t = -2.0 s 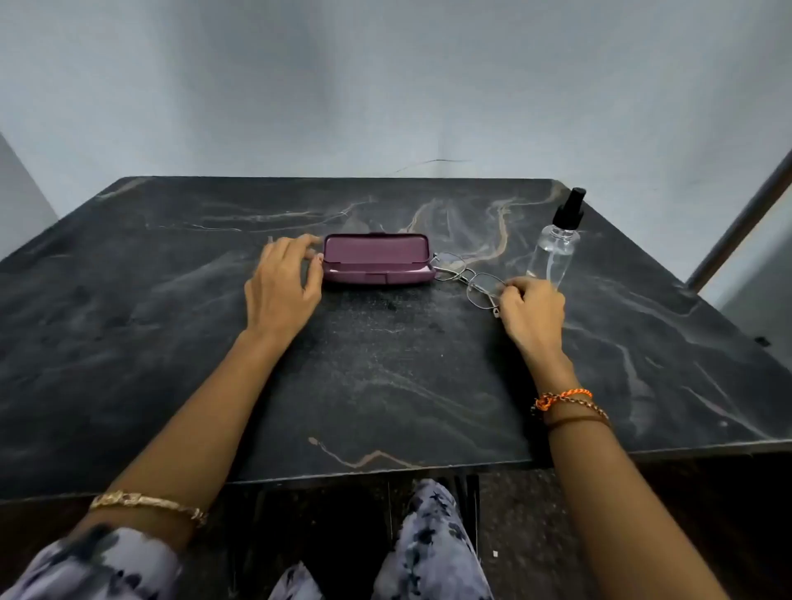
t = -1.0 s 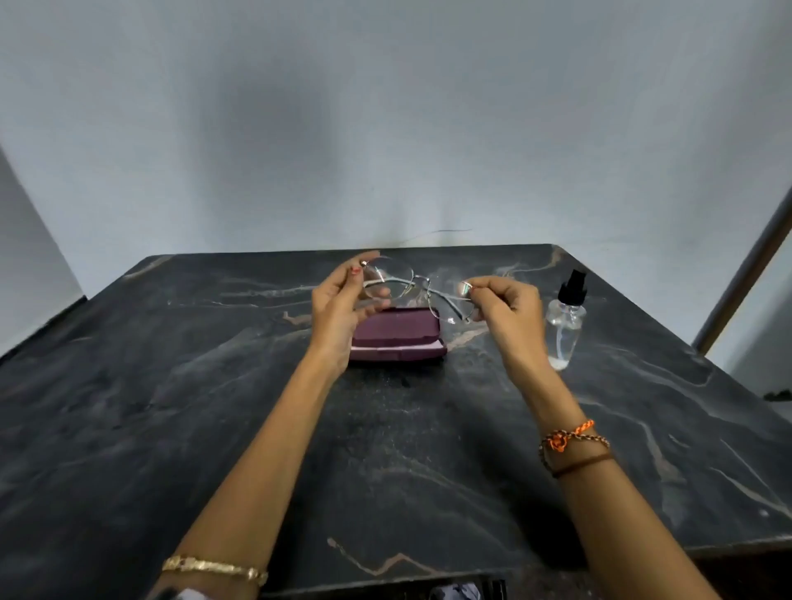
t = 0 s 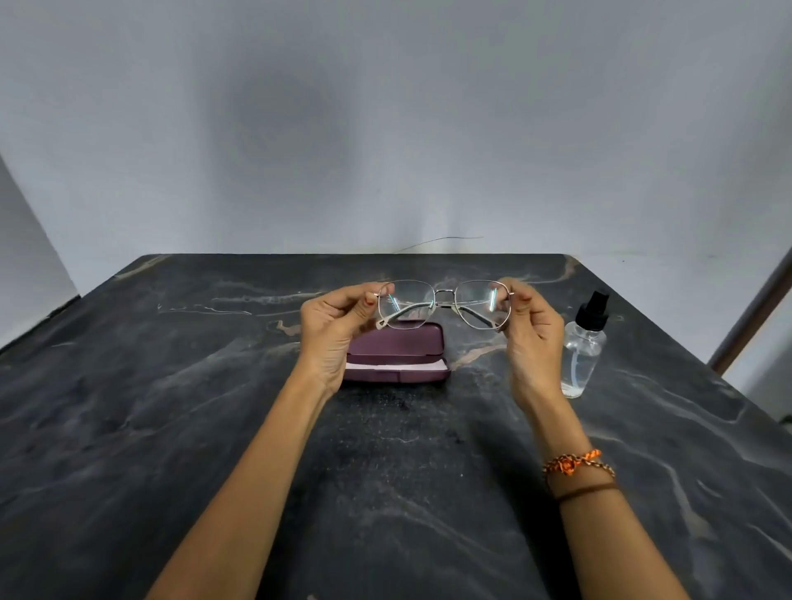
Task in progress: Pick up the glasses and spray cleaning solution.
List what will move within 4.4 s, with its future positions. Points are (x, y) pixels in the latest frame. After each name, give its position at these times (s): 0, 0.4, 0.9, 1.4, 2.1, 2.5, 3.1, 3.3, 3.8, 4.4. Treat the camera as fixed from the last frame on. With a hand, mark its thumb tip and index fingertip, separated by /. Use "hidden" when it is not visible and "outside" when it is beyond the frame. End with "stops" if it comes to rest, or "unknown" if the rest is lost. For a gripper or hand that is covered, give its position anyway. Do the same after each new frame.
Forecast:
metal-framed eyeglasses: (444, 301) (445, 299) (448, 296) (450, 303) (520, 257) (531, 277) (530, 281) (532, 282) (536, 288) (529, 281)
clear spray bottle with black nozzle: (582, 346) (582, 346) (582, 346) (582, 346) (582, 346) (597, 340) (567, 338) (566, 338) (571, 338) (602, 334)
left hand: (380, 294)/(384, 286) (381, 291)/(387, 288) (379, 285)/(381, 273) (374, 293)/(373, 276) (452, 268)/(449, 261) (469, 276)/(467, 271) (474, 282)/(471, 281) (476, 281)/(474, 279) (478, 281)/(475, 281) (469, 280)/(468, 278)
right hand: (517, 284)/(488, 285) (517, 284)/(490, 299) (534, 281)/(498, 294) (529, 286)/(503, 285) (532, 339)/(599, 281) (566, 344)/(618, 277) (532, 340)/(564, 271) (536, 342)/(559, 275) (539, 339)/(566, 273) (577, 334)/(617, 267)

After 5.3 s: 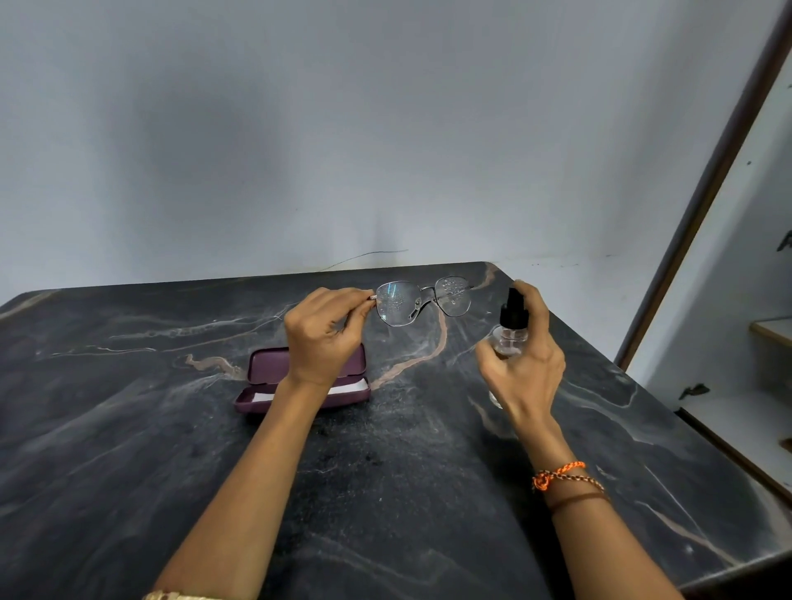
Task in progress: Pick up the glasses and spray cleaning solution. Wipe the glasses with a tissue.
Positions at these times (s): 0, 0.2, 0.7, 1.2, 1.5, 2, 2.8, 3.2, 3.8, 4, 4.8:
metal-framed eyeglasses: (427, 297) (423, 291) (401, 288) (314, 278) (235, 296) (209, 314) (189, 317) (185, 317) (195, 322) (194, 322) (190, 318)
white tissue: (338, 390) (338, 390) (338, 390) (338, 390) (338, 390) (338, 390) (338, 390) (338, 390) (318, 392) (315, 384) (311, 322)
left hand: (370, 298)/(368, 297) (363, 295)/(361, 292) (336, 297)/(330, 291) (230, 289)/(221, 281) (138, 314)/(134, 297) (139, 343)/(137, 334) (102, 346)/(124, 330) (104, 342)/(123, 330) (113, 345)/(133, 331) (113, 343)/(128, 331) (113, 341)/(123, 330)
right hand: (490, 343)/(517, 282) (487, 348)/(527, 283) (476, 347)/(532, 296) (409, 254)/(380, 246) (306, 272)/(287, 267) (271, 283)/(256, 278) (320, 351)/(317, 353) (329, 388)/(332, 383) (333, 383)/(338, 391) (324, 375)/(329, 384) (296, 312)/(291, 305)

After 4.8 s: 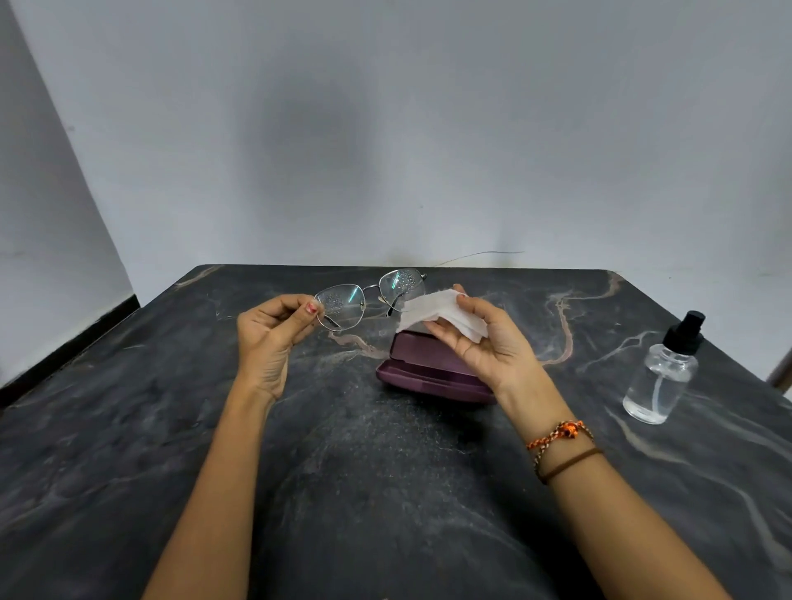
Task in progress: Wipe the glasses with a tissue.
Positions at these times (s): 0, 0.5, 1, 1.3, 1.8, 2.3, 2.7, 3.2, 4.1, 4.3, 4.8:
metal-framed eyeglasses: (371, 296) (375, 292) (381, 298) (374, 307) (390, 315) (392, 315) (388, 315) (406, 313) (402, 307) (400, 309) (402, 315)
white tissue: (441, 313) (429, 292) (409, 291) (404, 303) (415, 327) (425, 311) (419, 318) (440, 307) (428, 332) (435, 310) (424, 325)
left hand: (320, 308)/(318, 301) (326, 305)/(325, 297) (333, 310)/(334, 299) (325, 312)/(327, 300) (336, 316)/(338, 304) (339, 317)/(341, 306) (337, 308)/(338, 302) (356, 313)/(354, 293) (349, 306)/(349, 293) (347, 310)/(348, 300) (346, 318)/(348, 306)
right hand: (447, 301)/(444, 294) (453, 298)/(434, 287) (415, 281)/(434, 273) (409, 293)/(407, 297) (411, 316)/(407, 309) (422, 296)/(421, 298) (421, 299)/(423, 301) (440, 288)/(442, 294) (423, 313)/(429, 299) (442, 292)/(438, 299) (418, 308)/(432, 293)

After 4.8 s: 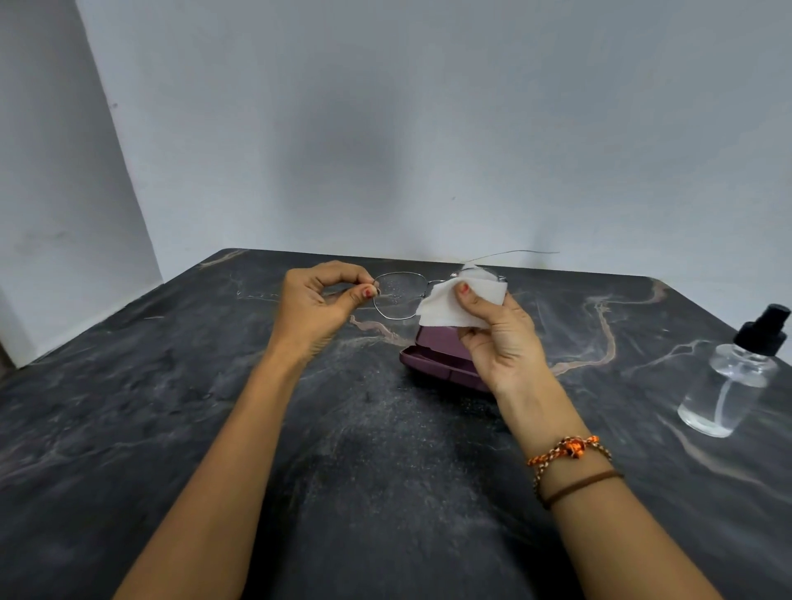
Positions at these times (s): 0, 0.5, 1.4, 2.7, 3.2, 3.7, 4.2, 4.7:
metal-framed eyeglasses: (434, 291) (429, 287) (429, 280) (436, 291) (445, 290) (429, 288) (438, 283) (433, 250)
white tissue: (460, 301) (471, 283) (471, 299) (468, 298) (482, 295) (468, 296) (469, 290) (463, 294)
left hand: (373, 291)/(377, 277) (372, 285)/(374, 270) (368, 288)/(371, 278) (380, 289)/(379, 262) (382, 291)/(379, 260) (368, 285)/(361, 255) (380, 287)/(383, 267) (381, 274)/(381, 274)
right hand: (452, 286)/(468, 270) (472, 267)/(476, 270) (457, 286)/(478, 265) (450, 289)/(469, 275) (472, 279)/(488, 271) (457, 280)/(468, 282) (464, 277)/(467, 273) (457, 283)/(463, 272)

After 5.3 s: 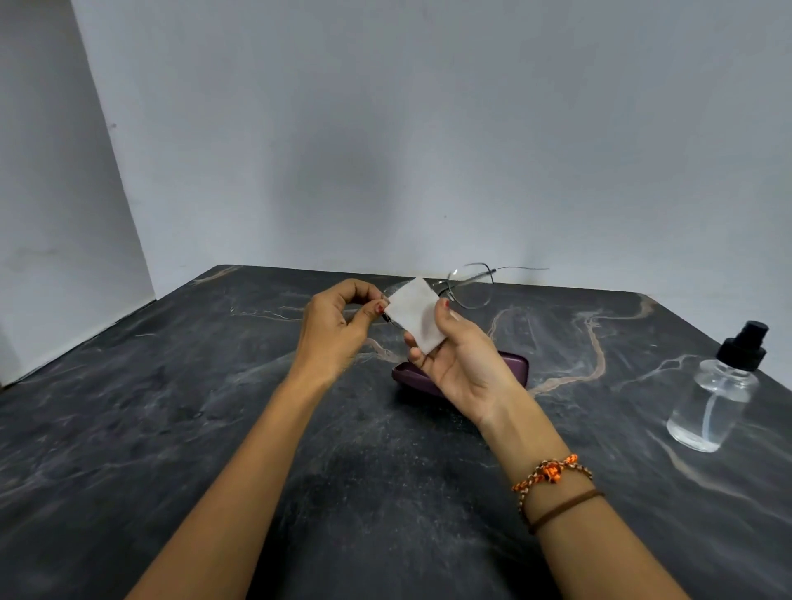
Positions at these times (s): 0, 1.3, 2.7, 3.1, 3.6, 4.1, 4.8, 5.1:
metal-framed eyeglasses: (442, 292) (462, 307) (471, 306) (468, 305) (467, 304) (468, 312) (466, 307) (467, 298)
left hand: (383, 300)/(387, 302) (405, 307)/(404, 301) (409, 311)/(411, 297) (400, 307)/(403, 292) (401, 309)/(403, 289) (403, 311)/(408, 291) (398, 308)/(402, 289) (403, 306)/(405, 296)
right hand: (431, 299)/(413, 301) (415, 306)/(415, 302) (419, 306)/(431, 293) (421, 299)/(419, 291) (420, 303)/(425, 291) (413, 309)/(424, 295) (416, 305)/(429, 293) (424, 301)/(423, 288)

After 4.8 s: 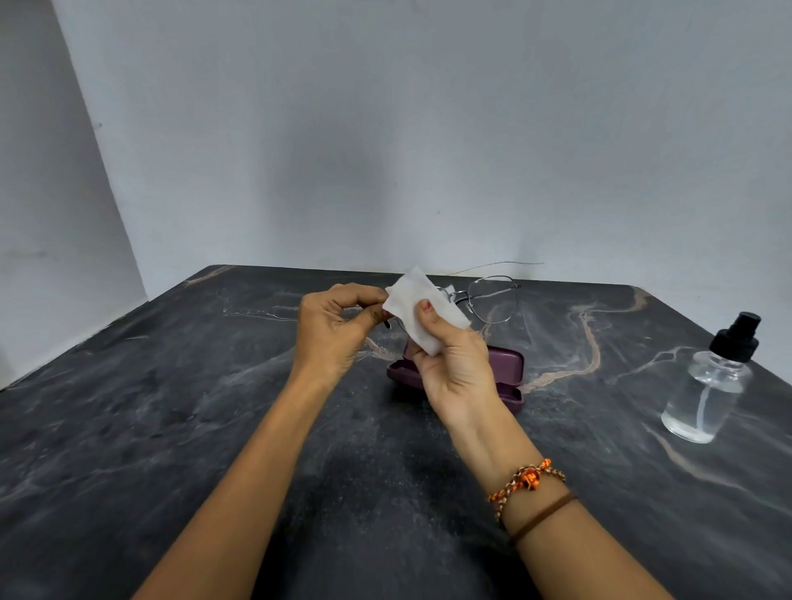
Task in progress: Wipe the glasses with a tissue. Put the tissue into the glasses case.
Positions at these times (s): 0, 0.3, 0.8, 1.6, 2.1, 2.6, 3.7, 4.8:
metal-framed eyeglasses: (459, 303) (461, 294) (453, 288) (442, 281) (444, 286) (445, 288) (447, 279) (438, 291)
white tissue: (423, 308) (423, 308) (438, 301) (480, 329) (557, 363) (561, 390) (602, 396) (602, 396)
left hand: (391, 305)/(395, 287) (396, 304)/(398, 293) (387, 298)/(386, 289) (380, 289)/(378, 280) (382, 290)/(381, 282) (386, 290)/(387, 283) (381, 279)/(374, 269) (374, 283)/(374, 268)
right hand: (409, 303)/(422, 290) (417, 298)/(415, 286) (430, 290)/(422, 293) (465, 325)/(470, 317) (556, 350)/(566, 351) (564, 373)/(575, 368) (534, 259)/(509, 253) (509, 281)/(503, 274)

